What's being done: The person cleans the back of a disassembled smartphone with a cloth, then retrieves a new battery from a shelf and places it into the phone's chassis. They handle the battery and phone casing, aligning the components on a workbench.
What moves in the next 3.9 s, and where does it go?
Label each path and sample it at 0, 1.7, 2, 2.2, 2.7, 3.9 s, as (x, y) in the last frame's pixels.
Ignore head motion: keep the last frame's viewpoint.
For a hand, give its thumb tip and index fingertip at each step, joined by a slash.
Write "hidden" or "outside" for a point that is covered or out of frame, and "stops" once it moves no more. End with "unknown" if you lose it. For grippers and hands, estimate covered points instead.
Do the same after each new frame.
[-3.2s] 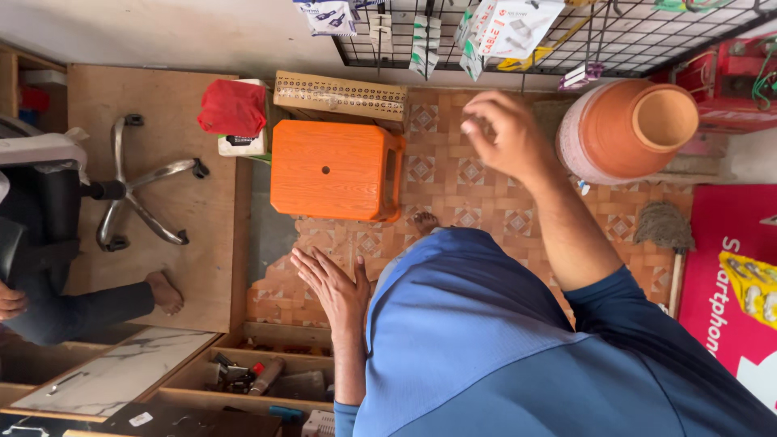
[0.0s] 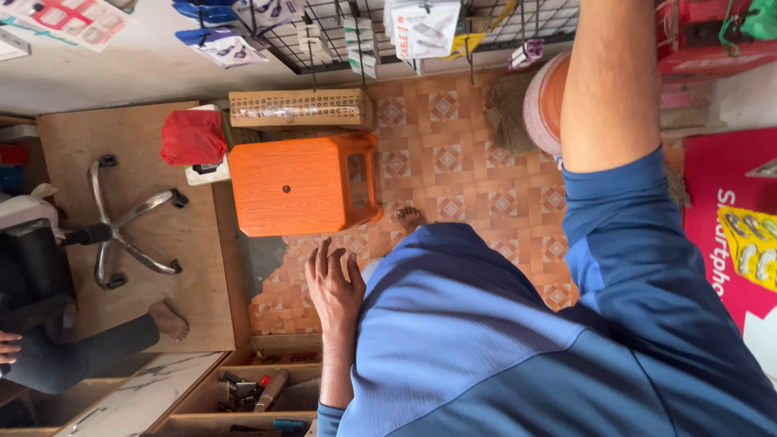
left hand: (350, 256)/(341, 249) (346, 254)/(336, 248) (343, 254)/(334, 248) (343, 254)/(333, 249) (344, 254)/(334, 249) outside

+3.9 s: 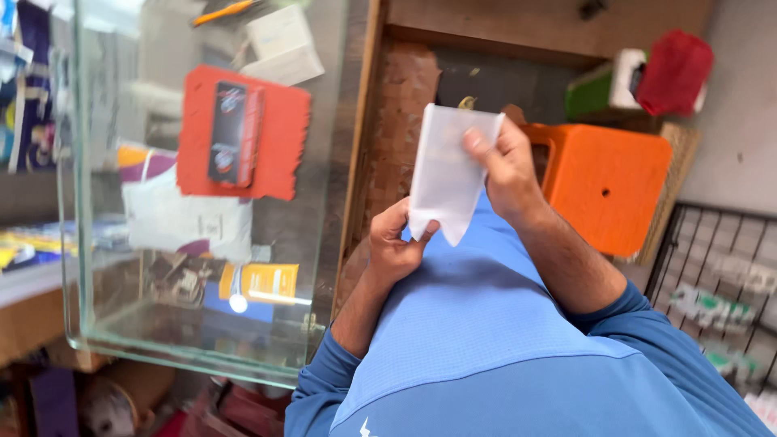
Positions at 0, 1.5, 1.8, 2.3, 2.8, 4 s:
white translucent sleeve: (452, 172) (271, 226) stops
left hand: (438, 221)/(434, 210) (261, 181)/(171, 199) (258, 181)/(169, 196) (256, 181)/(173, 195) (257, 184)/(167, 198) (256, 182)/(176, 195)
right hand: (472, 135)/(459, 127) (262, 115)/(191, 95) (262, 115)/(191, 92) (266, 100)/(176, 57) (261, 99)/(180, 66) (244, 49)/(199, 44)

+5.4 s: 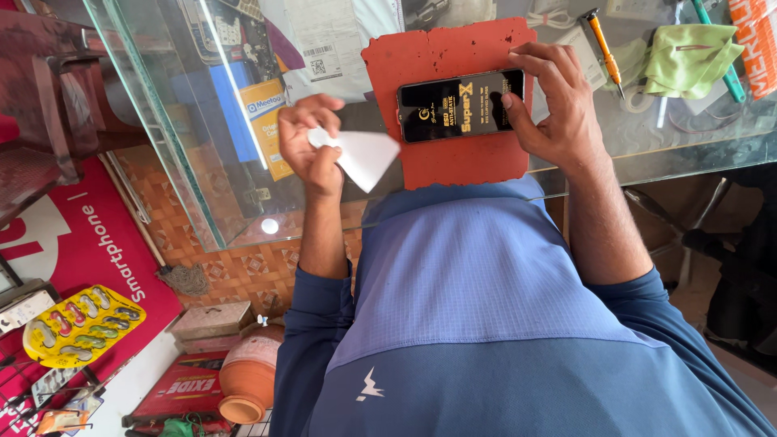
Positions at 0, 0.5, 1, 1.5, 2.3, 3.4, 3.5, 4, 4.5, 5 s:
black SuperX screen protector: (460, 107) (457, 106) (459, 102) (460, 106) (463, 104) (447, 94) (423, 120) (379, 112) (623, 54) (649, 76)
white translucent sleeve: (362, 155) (350, 140) (324, 134) (368, 144) (321, 159) (368, 134) (365, 112) (414, 143) (631, 89) (604, 106)
left hand: (331, 142)/(311, 119) (366, 148)/(336, 113) (309, 138)/(313, 119) (360, 134)/(367, 132) (431, 149)/(370, 70) (329, 121)/(312, 109) (348, 121)/(335, 105) (358, 100)/(310, 64) (589, 66)/(607, 7) (624, 211)/(664, 173)
right hand: (509, 97)/(517, 60) (478, 124)/(497, 51) (480, 117)/(495, 62) (478, 126)/(482, 72) (485, 141)/(511, 45) (467, 133)/(478, 125) (442, 155)/(449, 142) (590, 68)/(619, 41) (678, 68)/(690, 59) (640, 281)/(648, 282)

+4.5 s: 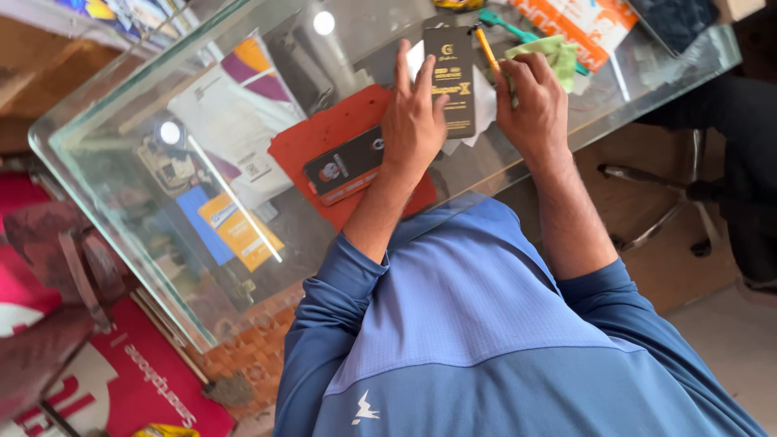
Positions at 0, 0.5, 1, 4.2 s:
black SuperX screen protector: (450, 83) (466, 94) (466, 94) hidden
white translucent sleeve: (481, 102) (454, 125) (454, 125) hidden
left hand: (444, 96)/(429, 54) (520, 198)/(528, 157) (538, 430)/(573, 419) unknown
right hand: (501, 75)/(504, 66) (574, 255)/(580, 253) outside unknown

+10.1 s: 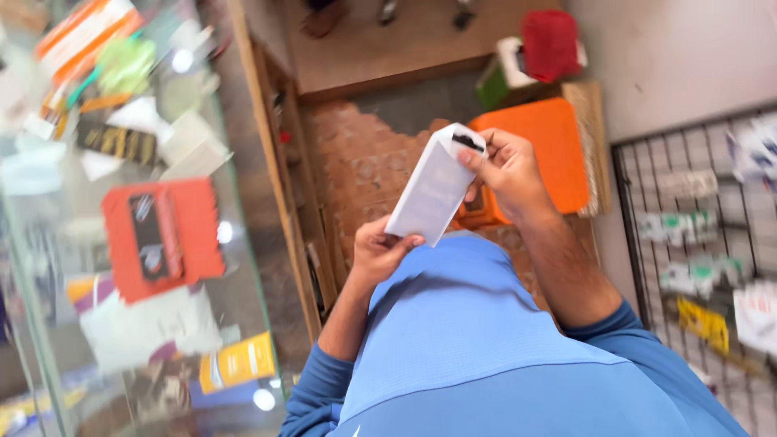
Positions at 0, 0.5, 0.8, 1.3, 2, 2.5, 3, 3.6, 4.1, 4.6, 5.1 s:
black SuperX screen protector: (467, 143) (334, 120) (257, 107) (134, 86) (149, 237) (149, 229) (146, 238) stops
white translucent sleeve: (435, 186) (255, 159) (192, 142) (124, 140) (196, 269) (192, 276) (177, 298) (183, 296) (181, 295) (184, 295) (188, 295)
left hand: (422, 237)/(420, 219) (277, 206)/(280, 201) (200, 189)/(208, 184) (136, 184)/(145, 177) (151, 258)/(163, 264) (149, 265)/(153, 277) (173, 274)/(98, 309) (169, 274)/(104, 306) (171, 273)/(101, 307) (173, 275)/(99, 313) (172, 278)/(104, 313)
right hand: (463, 151)/(463, 149) (241, 126)/(243, 109) (187, 78)/(190, 84) (93, 66)/(103, 74) (135, 238)/(81, 217) (157, 205)/(88, 199) (159, 206)/(85, 195) (158, 206)/(80, 193) (155, 203)/(69, 186) (163, 180)/(162, 185) (179, 215)/(172, 221)

